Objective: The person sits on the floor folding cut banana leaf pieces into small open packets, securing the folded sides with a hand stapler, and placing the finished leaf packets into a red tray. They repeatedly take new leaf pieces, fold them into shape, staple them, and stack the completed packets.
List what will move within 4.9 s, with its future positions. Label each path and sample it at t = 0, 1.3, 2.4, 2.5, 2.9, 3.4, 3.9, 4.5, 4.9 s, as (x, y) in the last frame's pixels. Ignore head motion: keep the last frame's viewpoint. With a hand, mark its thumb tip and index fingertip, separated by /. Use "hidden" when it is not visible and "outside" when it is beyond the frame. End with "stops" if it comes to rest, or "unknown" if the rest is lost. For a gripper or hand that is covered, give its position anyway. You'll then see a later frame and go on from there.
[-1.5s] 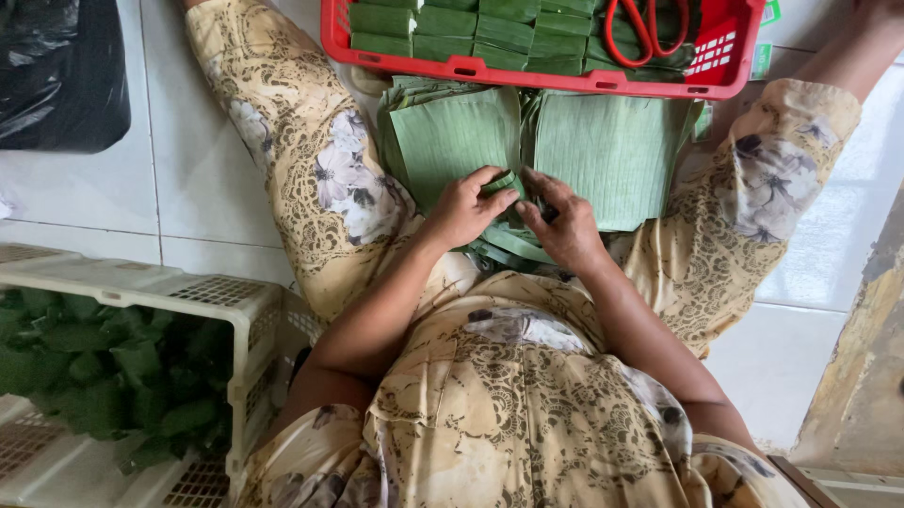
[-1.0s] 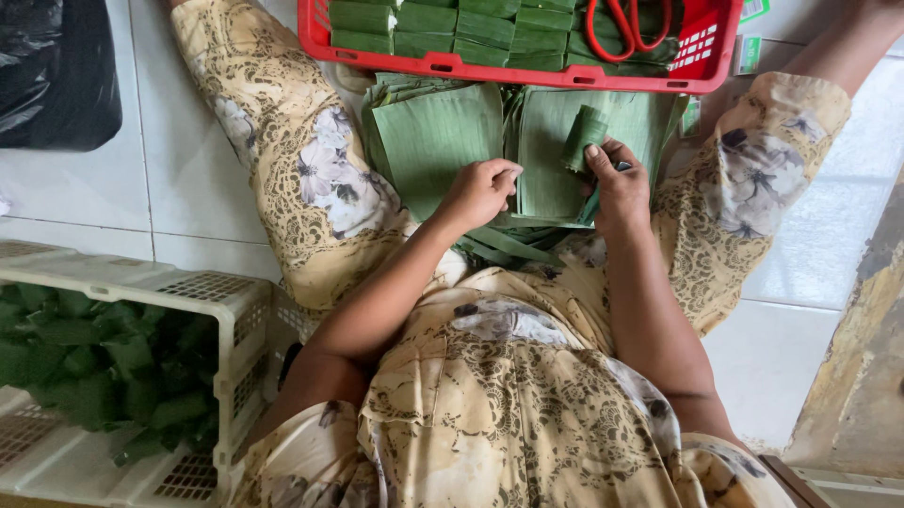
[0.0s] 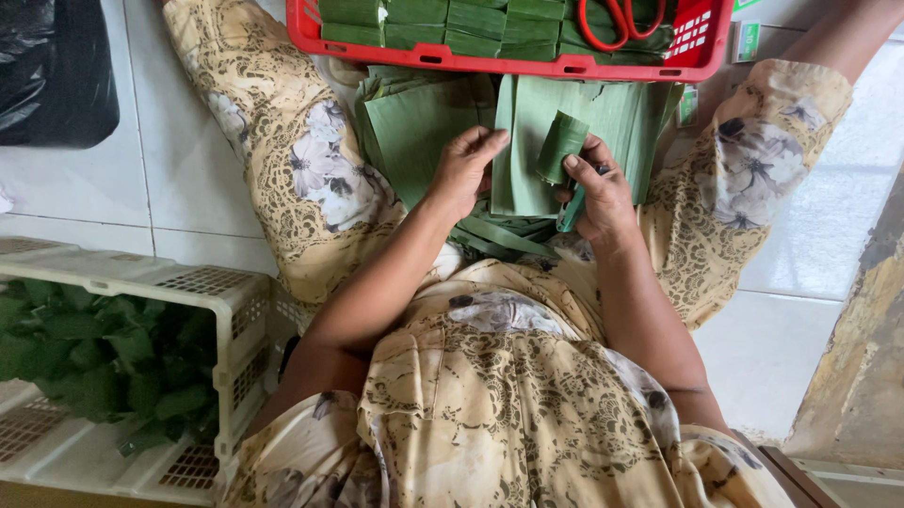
small teal hand stapler: (573, 205) (538, 220) (539, 250) (540, 244) (546, 248) (545, 252) (549, 234) (549, 228) (550, 245)
banana leaf outer wrapper: (558, 147) (491, 209) (498, 213) (497, 218) (504, 239) (500, 257) (501, 267) (500, 267) (495, 251)
left hand: (510, 126)/(508, 136) (499, 226)/(493, 203) (492, 222)/(486, 196) (499, 223)/(489, 196) (509, 208)/(506, 186) (502, 219)/(506, 202) (496, 218)/(505, 204) (509, 229)/(498, 219) (486, 192)/(511, 203)
right hand: (571, 159)/(574, 141) (506, 217)/(499, 205) (510, 228)/(512, 211) (508, 230)/(507, 215) (515, 202)/(513, 191) (526, 202)/(531, 203) (517, 229)/(519, 215) (522, 223)/(528, 214) (534, 199)/(534, 204)

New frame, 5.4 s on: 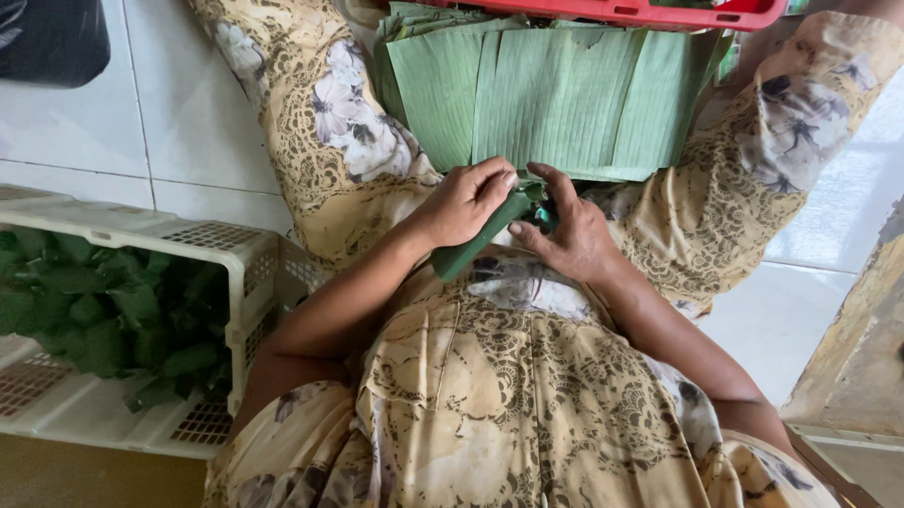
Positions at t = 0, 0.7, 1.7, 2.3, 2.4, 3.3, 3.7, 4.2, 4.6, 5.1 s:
small teal hand stapler: (544, 214) (523, 223) (575, 214) (578, 210) (576, 224) (561, 229) (571, 204) (537, 218) (529, 220) (517, 215)
banana leaf outer wrapper: (484, 229) (471, 249) (516, 166) (522, 232) (520, 240) (517, 251) (521, 229) (496, 228) (489, 234) (483, 239)
left hand: (512, 180)/(511, 184) (515, 210)/(506, 208) (530, 190)/(521, 150) (517, 200)/(525, 183) (514, 202)/(530, 193) (524, 232)/(512, 210) (520, 188)/(527, 193) (510, 183)/(504, 190) (518, 197)/(505, 192) (510, 195)/(501, 199)
right hand: (517, 230)/(539, 168) (514, 245)/(536, 216) (541, 219)/(551, 178) (548, 200)/(552, 191) (550, 200)/(546, 194) (532, 223)/(535, 211) (539, 192)/(542, 194) (519, 229)/(536, 177) (511, 235)/(525, 186) (504, 226)/(526, 206)

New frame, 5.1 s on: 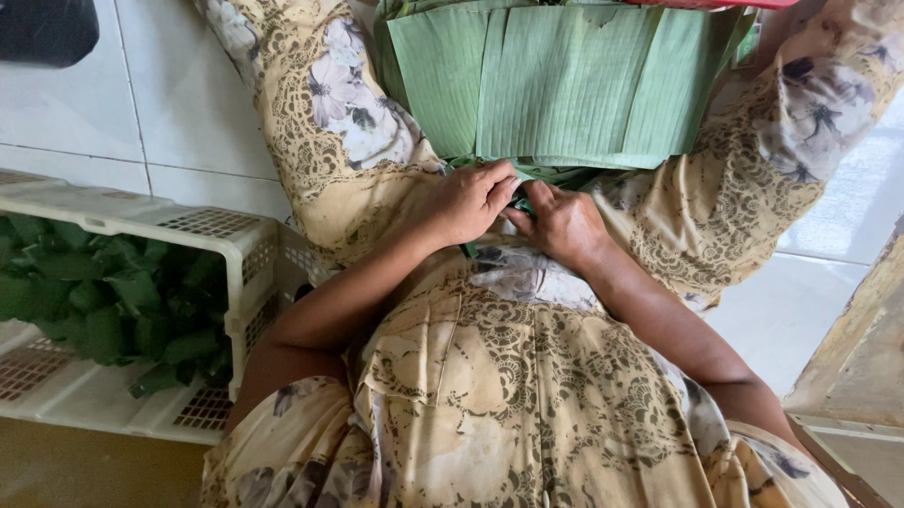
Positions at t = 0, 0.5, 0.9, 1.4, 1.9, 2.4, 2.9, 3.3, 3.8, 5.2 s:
small teal hand stapler: (521, 202) (625, 137) (655, 116) (590, 164) (548, 179) (569, 138) (551, 211) (559, 187) (538, 197) (636, 134)
banana leaf outer wrapper: (486, 226) (480, 161) (127, 229) (406, 116) (449, 116) (502, 138) (493, 180) (496, 198) (500, 209) (312, 140)
left hand: (514, 182)/(505, 185) (484, 132)/(503, 121) (132, 208)/(74, 185) (387, 106)/(407, 87) (438, 107)/(418, 85) (449, 135)/(485, 103) (483, 145)/(500, 150) (498, 159)/(506, 164) (510, 180)/(508, 175) (333, 149)/(287, 92)
right hand: (508, 213)/(531, 192) (631, 116)/(621, 89) (644, 102)/(650, 98) (564, 145)/(560, 140) (512, 170)/(517, 155) (539, 120)/(543, 127) (525, 198)/(533, 152) (530, 201)/(560, 136) (516, 220)/(530, 165) (646, 119)/(635, 114)

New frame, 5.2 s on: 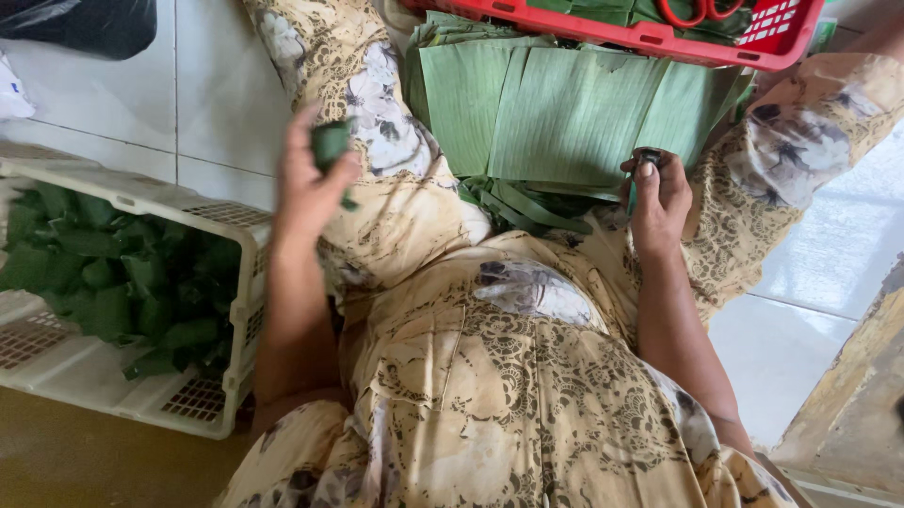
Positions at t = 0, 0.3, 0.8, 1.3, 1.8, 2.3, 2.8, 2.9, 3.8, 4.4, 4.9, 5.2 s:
small teal hand stapler: (640, 175) (638, 173) (630, 166) (622, 159) (591, 160) (591, 159) (593, 157) (593, 157) (579, 189) (579, 175) (564, 184) (570, 178)
banana leaf piece for a band: hidden hidden (488, 98) (488, 98) (488, 98) (489, 95) (487, 96) (487, 95) (548, 143) (550, 154) stops
notched banana leaf outer wrapper: hidden hidden (614, 117) (639, 119) stops
left hand: (352, 159)/(317, 103) (72, 251)/outside (511, 168)/(513, 120) (518, 180)/(526, 122) (533, 162)/(539, 124) (526, 148)/(529, 129) (517, 149)/(520, 128) (514, 149)/(515, 134) (525, 184)/(533, 183) (559, 149)/(565, 143) (558, 137)/(571, 140) (538, 137)/(565, 127)
right hand: (650, 162)/(640, 157) (620, 160)/(633, 142) (633, 171)/(618, 136) (619, 152)/(616, 127) (582, 151)/(583, 138) (583, 152)/(583, 138) (585, 150)/(584, 137) (585, 152)/(585, 138) (558, 163)/(558, 152) (551, 173)/(547, 152) (536, 179)/(530, 169) (540, 175)/(536, 161)

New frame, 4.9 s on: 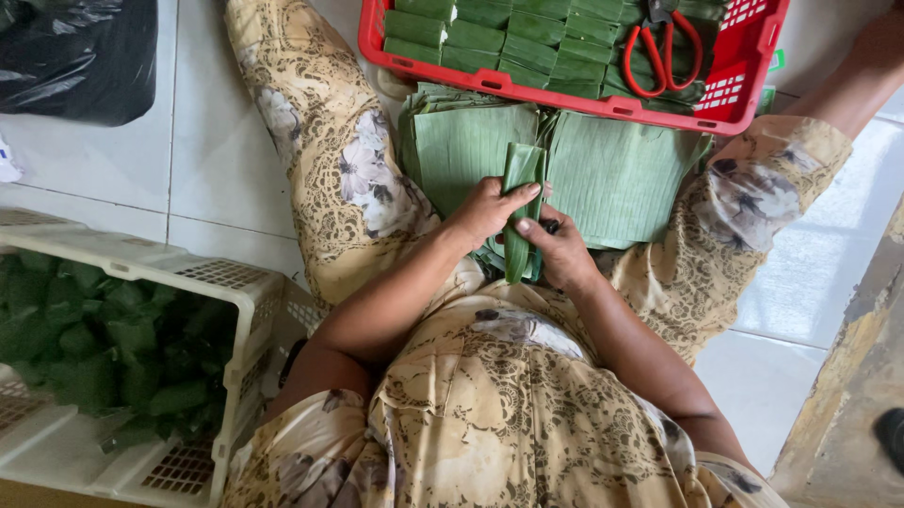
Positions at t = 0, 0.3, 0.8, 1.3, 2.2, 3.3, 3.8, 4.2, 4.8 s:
small teal hand stapler: (547, 229) (552, 223) (521, 92) hidden hidden hidden (558, 222) (549, 230) (603, 214)
banana leaf piece for a band: (523, 206) (528, 205) (508, 184) (513, 205) (512, 186) (522, 188) (526, 191) (518, 214) (587, 174)
small rolled banana leaf parcel: (411, 49) (411, 49) (411, 49) (410, 50) (508, 188) (514, 210) (521, 196) (519, 215) (592, 173)
left hand: (539, 186)/(551, 188) (521, 188)/(546, 178) (512, 155)/(530, 156) (522, 167)/(528, 175) (515, 158)/(520, 160) (521, 192)/(537, 189) (523, 195)/(534, 185) (531, 223)/(518, 208) (543, 156)/(538, 149)
right hand: (521, 225)/(514, 215) (524, 221)/(519, 208) (506, 78)/(503, 69) (417, 29)/(412, 30) (517, 202)/(519, 177) (521, 235)/(527, 215) (536, 211)/(545, 196) (524, 242)/(539, 207) (589, 169)/(594, 160)

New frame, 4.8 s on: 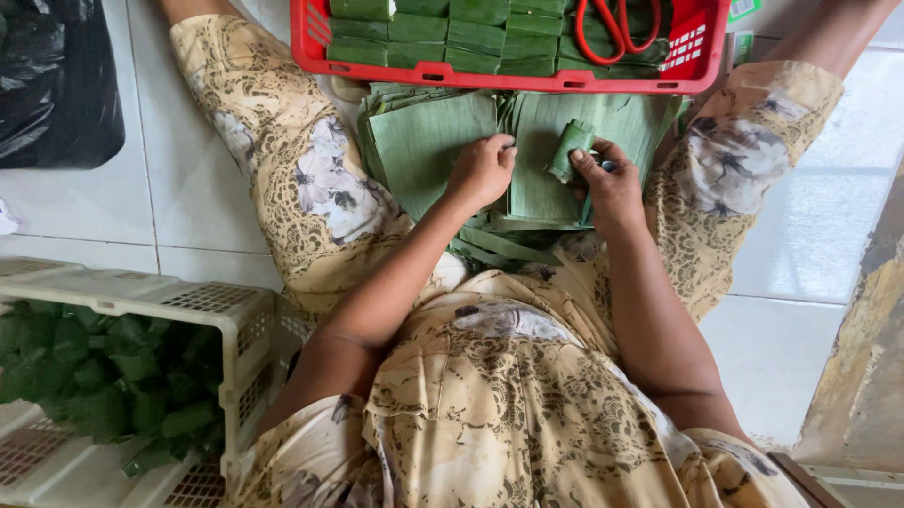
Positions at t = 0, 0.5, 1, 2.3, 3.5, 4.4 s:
small teal hand stapler: (593, 190) (591, 197) (561, 201) (539, 222) (550, 263) (567, 248)
banana leaf piece for a band: (571, 151) (569, 152) (533, 163) hidden hidden hidden
small rolled banana leaf parcel: (571, 151) (569, 152) (534, 163) hidden hidden hidden
notched banana leaf outer wrapper: (583, 155) (579, 157) (530, 171) (512, 189) (497, 273) (510, 276)
left hand: (524, 139)/(518, 132) (533, 136)/(522, 139) (486, 144)/(516, 138) (514, 207)/(508, 168) (493, 233)/(501, 223) (508, 227)/(517, 225)
right hand: (572, 146)/(578, 135) (579, 153)/(581, 142) (541, 169)/(552, 160) (512, 222)/(527, 186) (529, 224)/(532, 220) (536, 240)/(532, 235)

